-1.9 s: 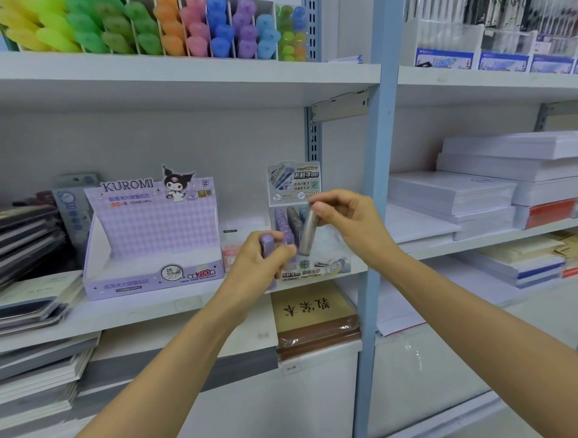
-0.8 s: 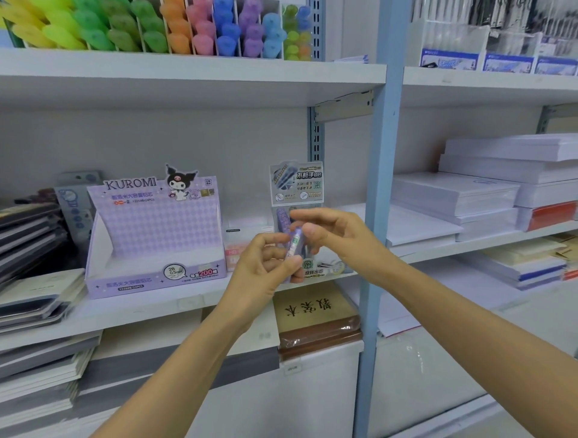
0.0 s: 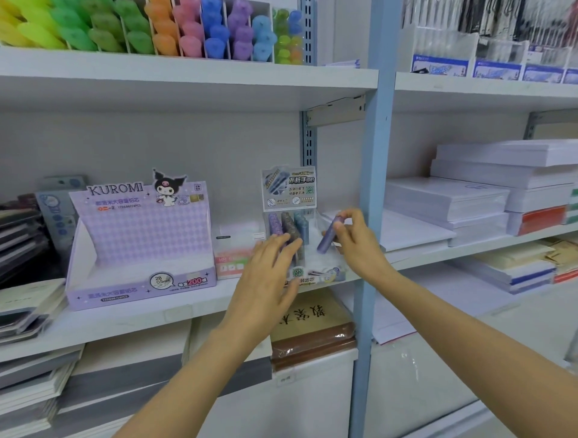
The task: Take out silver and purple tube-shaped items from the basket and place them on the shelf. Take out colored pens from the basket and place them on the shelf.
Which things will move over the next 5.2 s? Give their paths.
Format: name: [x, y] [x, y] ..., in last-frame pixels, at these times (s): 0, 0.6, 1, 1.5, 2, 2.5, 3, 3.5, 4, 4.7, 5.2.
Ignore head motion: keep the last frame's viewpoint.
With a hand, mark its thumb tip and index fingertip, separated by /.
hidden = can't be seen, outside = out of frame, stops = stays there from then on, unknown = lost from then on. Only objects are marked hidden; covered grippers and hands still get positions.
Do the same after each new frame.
purple tube: [330, 235] [309, 209] [305, 220] stops
left hand: [299, 275]/[298, 237] [287, 264]/[286, 231] [285, 262]/[286, 232] [284, 267]/[281, 228] outside outside outside outside outside outside outside
right hand: [339, 221]/[337, 222] [317, 197]/[317, 192] [306, 211]/[304, 207] [308, 211]/[305, 206] outside outside outside outside outside outside outside

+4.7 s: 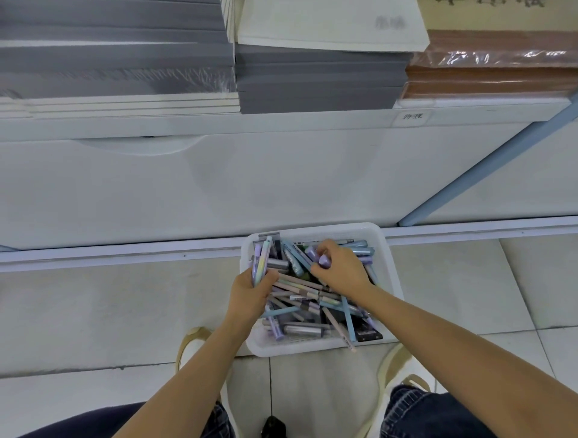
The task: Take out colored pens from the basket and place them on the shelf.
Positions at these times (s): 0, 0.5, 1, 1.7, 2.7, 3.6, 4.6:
purple tube: [322, 260] [311, 255] [372, 181] hidden hidden hidden hidden
purple tube: [312, 254] [304, 251] [343, 197] hidden hidden hidden hidden
metallic blue tube: [294, 262] [287, 255] [284, 217] hidden hidden hidden hidden
blue and lilac gradient pen: [266, 256] [255, 251] [253, 150] hidden hidden hidden hidden
mint and yellow gradient pen: [262, 262] [252, 256] [243, 168] hidden hidden hidden hidden
left hand: [274, 270]/[272, 285] [268, 261]/[268, 270] [285, 159]/[291, 184] unknown
right hand: [315, 263]/[320, 261] [296, 270]/[319, 267] [340, 199]/[337, 195] unknown

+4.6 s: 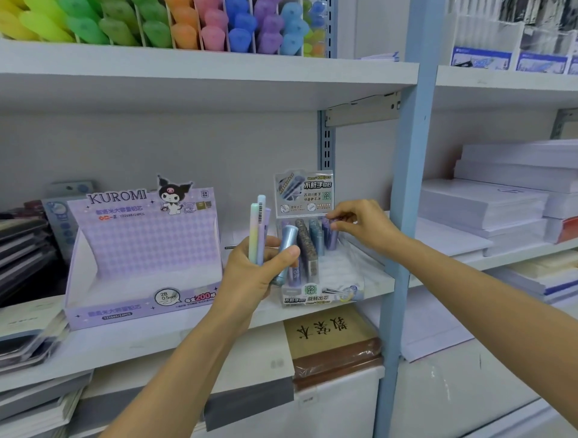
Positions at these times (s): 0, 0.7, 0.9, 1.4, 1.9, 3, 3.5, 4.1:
metallic blue tube: [285, 253] [307, 255] [310, 232] [323, 242] [332, 239] hidden hidden hidden
blue and lilac gradient pen: [261, 231] [276, 227] [258, 226] [285, 224] [270, 243] [272, 225] [260, 244] [276, 209]
purple gradient pen: [266, 235] [266, 235] [266, 235] [270, 261] [274, 285] hidden hidden hidden
mint and yellow gradient pen: [254, 235] [267, 232] [254, 230] [278, 229] [263, 256] [222, 262] [205, 255] [213, 246]
left hand: [296, 246]/[284, 240] [307, 239]/[304, 244] [310, 245]/[301, 233] [311, 243]/[308, 241] [290, 251]/[296, 260] [251, 253]/[265, 260] [241, 259]/[240, 260] [216, 257]/[224, 241]
right hand: [331, 224]/[328, 217] [315, 247]/[304, 227] [332, 232]/[329, 225] [318, 218]/[315, 209] [332, 220]/[329, 215] [313, 243]/[313, 233] [325, 252]/[328, 219] [276, 192]/[264, 182]

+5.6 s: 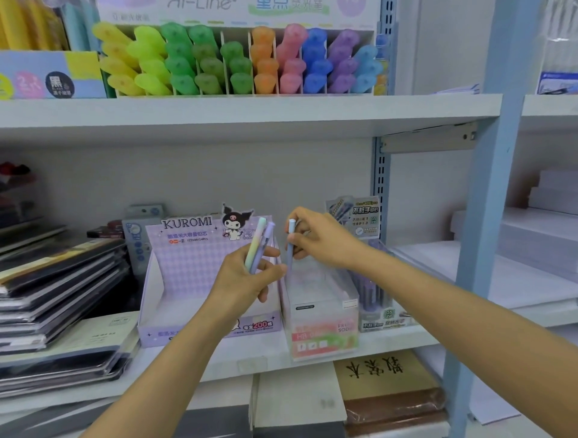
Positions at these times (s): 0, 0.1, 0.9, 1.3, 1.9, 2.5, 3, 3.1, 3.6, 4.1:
blue and lilac gradient pen: [291, 246] [290, 249] [289, 259] stops
purple gradient pen: [263, 247] [263, 246] [267, 239] [312, 218] [300, 251] [299, 262] stops
mint and yellow gradient pen: [254, 248] [254, 248] [255, 247] [258, 240] [263, 253] [263, 253] [288, 249] [290, 238] [285, 241] [330, 232]
left hand: [283, 263]/[278, 253] [283, 262]/[279, 252] [266, 247]/[285, 256] [270, 248]/[283, 250] [289, 273]/[284, 261] [291, 273]/[285, 261] [290, 264]/[298, 260] [282, 254]/[282, 247] [271, 226]/[273, 223] [307, 294]/[306, 273]
right hand: [291, 234]/[291, 233] [289, 237]/[289, 232] [292, 217]/[287, 203] [331, 187]/[324, 191] [304, 228]/[301, 228] [297, 238]/[297, 233] [301, 220]/[294, 218] [321, 211]/[315, 207] [313, 236]/[304, 226] [336, 202]/[332, 202]

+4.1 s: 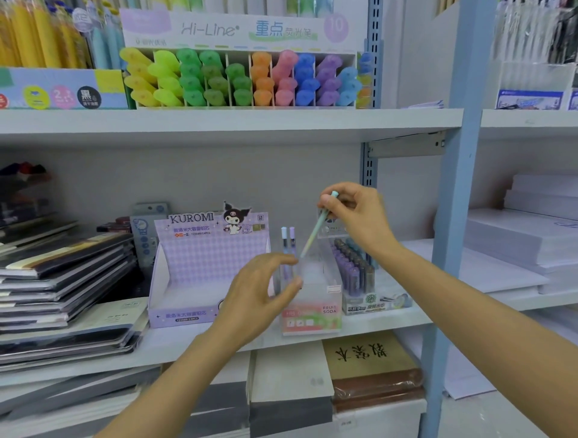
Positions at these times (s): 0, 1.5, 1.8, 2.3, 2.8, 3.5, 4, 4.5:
mint and yellow gradient pen: [319, 225] [302, 250] [299, 271] hidden hidden hidden hidden hidden
left hand: [298, 278]/[298, 260] [302, 292]/[299, 280] [271, 382]/[277, 364] outside outside outside outside outside
right hand: [324, 199]/[321, 199] [303, 231]/[301, 222] [299, 317]/[289, 320] outside outside outside outside outside

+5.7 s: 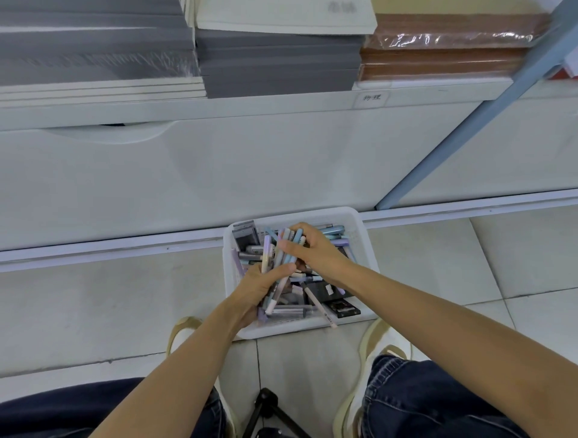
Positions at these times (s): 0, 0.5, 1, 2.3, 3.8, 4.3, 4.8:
bunch of pastel pens: [280, 259] [217, 257] [231, 250] [260, 242] hidden hidden hidden
metallic blue tube: hidden [327, 230] [327, 230] [331, 245] hidden hidden hidden
left hand: [296, 266]/[294, 271] [239, 258]/[233, 272] [253, 256]/[249, 259] [280, 250]/[272, 256] unknown
right hand: [280, 242]/[284, 238] [270, 232]/[270, 231] [266, 260]/[268, 253] [332, 249]/[333, 242] unknown

